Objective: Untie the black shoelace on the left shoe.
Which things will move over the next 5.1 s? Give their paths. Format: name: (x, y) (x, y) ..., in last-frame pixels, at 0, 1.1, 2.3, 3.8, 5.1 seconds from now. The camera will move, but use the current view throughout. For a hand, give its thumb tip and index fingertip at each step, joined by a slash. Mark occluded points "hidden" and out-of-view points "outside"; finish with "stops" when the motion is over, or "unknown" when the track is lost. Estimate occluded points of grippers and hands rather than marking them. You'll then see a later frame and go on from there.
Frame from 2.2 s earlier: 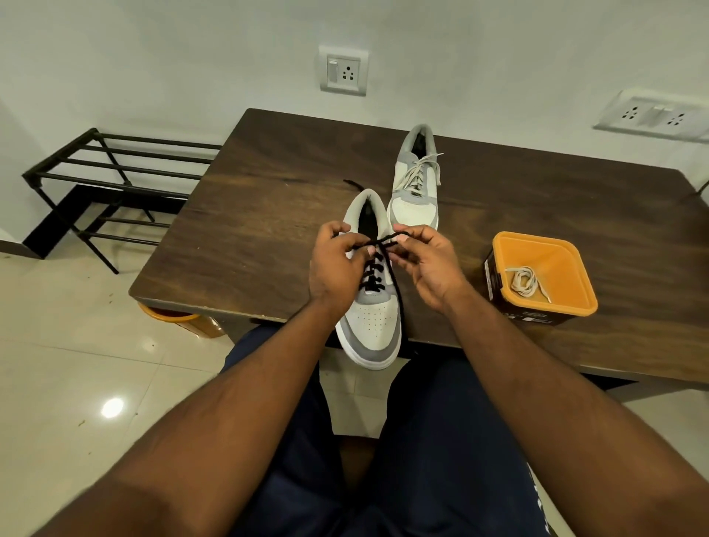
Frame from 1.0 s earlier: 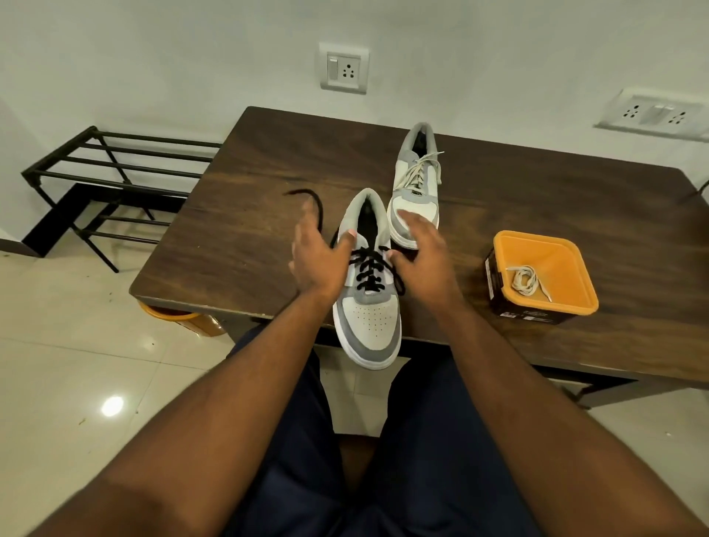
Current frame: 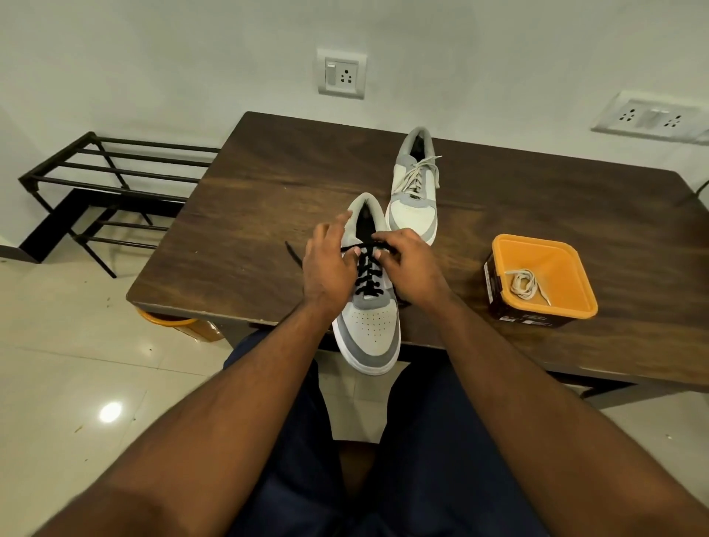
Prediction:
left hand: (353, 249)/(347, 208) (370, 244)/(372, 237) (375, 245)/(371, 244) (331, 219)/(315, 192) (370, 277)/(354, 245)
right hand: (377, 248)/(372, 230) (379, 265)/(367, 231) (376, 268)/(377, 250) (375, 268)/(375, 250) (396, 241)/(399, 218)

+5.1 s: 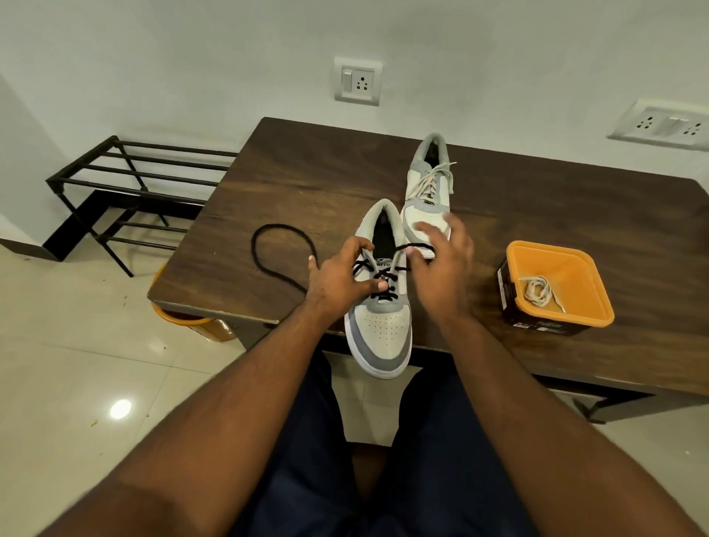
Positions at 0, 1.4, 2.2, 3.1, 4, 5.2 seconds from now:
black shoelace: (383, 277) (382, 283) (381, 282) (378, 282) (367, 278) (365, 279)
left hand: (386, 281)/(370, 249) (368, 267)/(368, 262) (350, 256)/(351, 250) (304, 246)/(290, 238) (384, 290)/(382, 243) (385, 295)/(367, 254)
right hand: (412, 246)/(415, 224) (397, 267)/(394, 265) (399, 271)/(397, 266) (393, 273)/(398, 267) (379, 270)/(377, 275) (384, 263)/(376, 250)

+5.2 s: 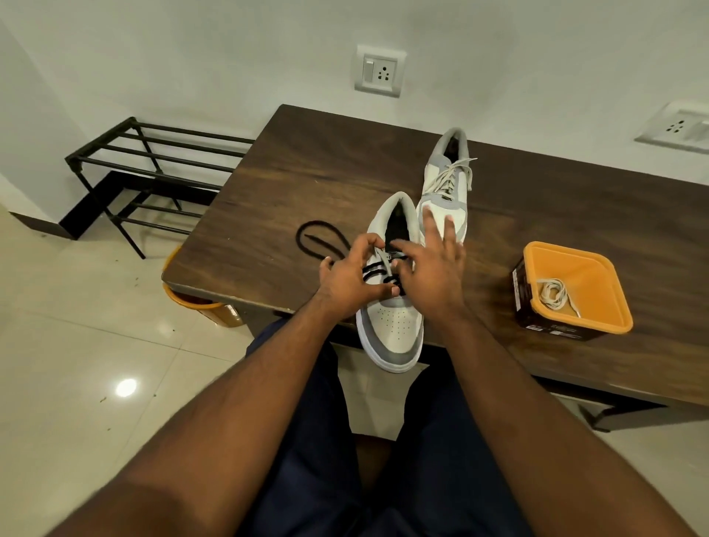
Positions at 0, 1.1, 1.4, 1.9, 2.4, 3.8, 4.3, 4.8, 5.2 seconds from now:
black shoelace: (379, 271) (398, 279) (399, 278) (398, 279) (402, 285) (410, 282) (396, 283) (392, 281) (404, 285)
left hand: (399, 289)/(383, 247) (400, 290)/(382, 248) (401, 290)/(381, 248) (402, 290)/(382, 248) (396, 268)/(401, 263) (402, 265)/(400, 264) (365, 235)/(352, 210) (312, 229)/(294, 224) (396, 258)/(398, 264)
right hand: (400, 257)/(392, 243) (542, 194)/(538, 190) (475, 221)/(492, 194) (465, 211)/(462, 205) (414, 275)/(402, 241) (416, 265)/(418, 260) stops

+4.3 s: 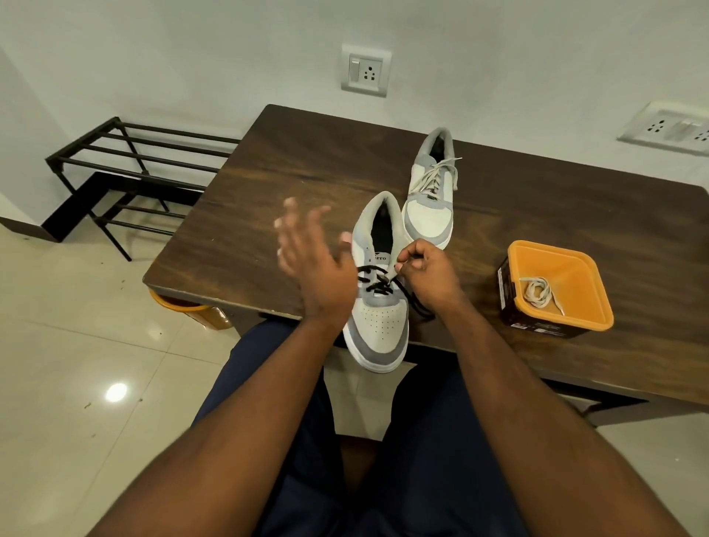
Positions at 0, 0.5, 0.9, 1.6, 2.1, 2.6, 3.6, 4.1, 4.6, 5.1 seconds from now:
black shoelace: (379, 282) (375, 281) (388, 284) (382, 280) (369, 283) (379, 282) (365, 279) (379, 282) (379, 287) (387, 283)
left hand: (346, 235)/(333, 210) (293, 229)/(275, 224) (379, 257)/(382, 264) (371, 253)/(377, 262) (383, 298)/(378, 237) (384, 301)/(366, 245) (385, 300)/(364, 245) (384, 299)/(364, 245) (384, 300)/(363, 247) (380, 273)/(380, 264)
right hand: (398, 265)/(400, 261) (400, 265)/(402, 262) (401, 265)/(401, 261) (399, 266)/(401, 262) (384, 272)/(374, 269) (401, 290)/(394, 290) (377, 271)/(373, 271) (405, 259)/(409, 232) (527, 203)/(528, 198) (388, 292)/(383, 260)

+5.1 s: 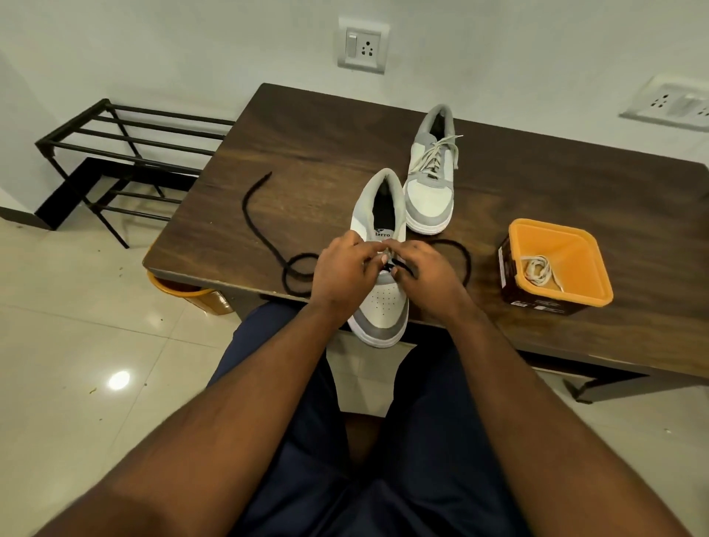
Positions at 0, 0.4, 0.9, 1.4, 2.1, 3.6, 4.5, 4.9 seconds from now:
black shoelace: (389, 262) (381, 263) (386, 262) (393, 266) (389, 266) (368, 264) (376, 263) (363, 263)
left hand: (382, 252)/(381, 244) (353, 255)/(360, 260) (366, 244)/(368, 245) (382, 252)/(381, 254) (372, 252)/(377, 253) (388, 282)/(376, 219) (393, 282)/(362, 228) (392, 280)/(361, 227)
right hand: (390, 272)/(384, 240) (382, 281)/(392, 250) (381, 282)/(396, 257) (382, 282)/(397, 261) (382, 277)/(382, 257) (384, 260)/(377, 259) (421, 255)/(414, 256) (383, 249)/(380, 253)

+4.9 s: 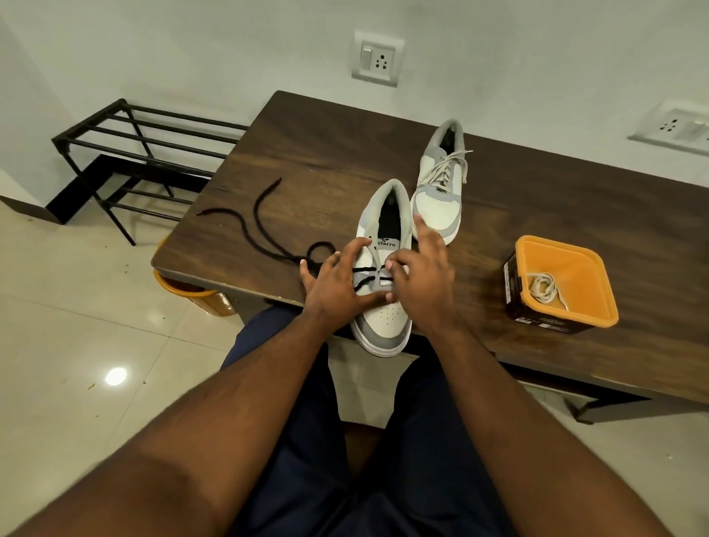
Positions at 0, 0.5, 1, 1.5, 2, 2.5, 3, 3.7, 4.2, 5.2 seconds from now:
black shoelace: (370, 273) (370, 273) (404, 275) (381, 272) (374, 272) (404, 282) (404, 281) (439, 274) (448, 281) (431, 261)
left hand: (398, 291)/(369, 237) (396, 291)/(370, 239) (398, 294)/(368, 239) (399, 292)/(368, 238) (398, 293)/(369, 238) (398, 294)/(370, 240) (395, 299)/(399, 259) stops
right hand: (390, 260)/(387, 264) (388, 267)/(385, 250) (504, 234)/(522, 219) (402, 249)/(400, 254) (401, 259)/(400, 248) (517, 200)/(509, 201) (407, 285)/(404, 284) (456, 260)/(465, 227) (455, 248)/(451, 240) (435, 245)/(435, 219)

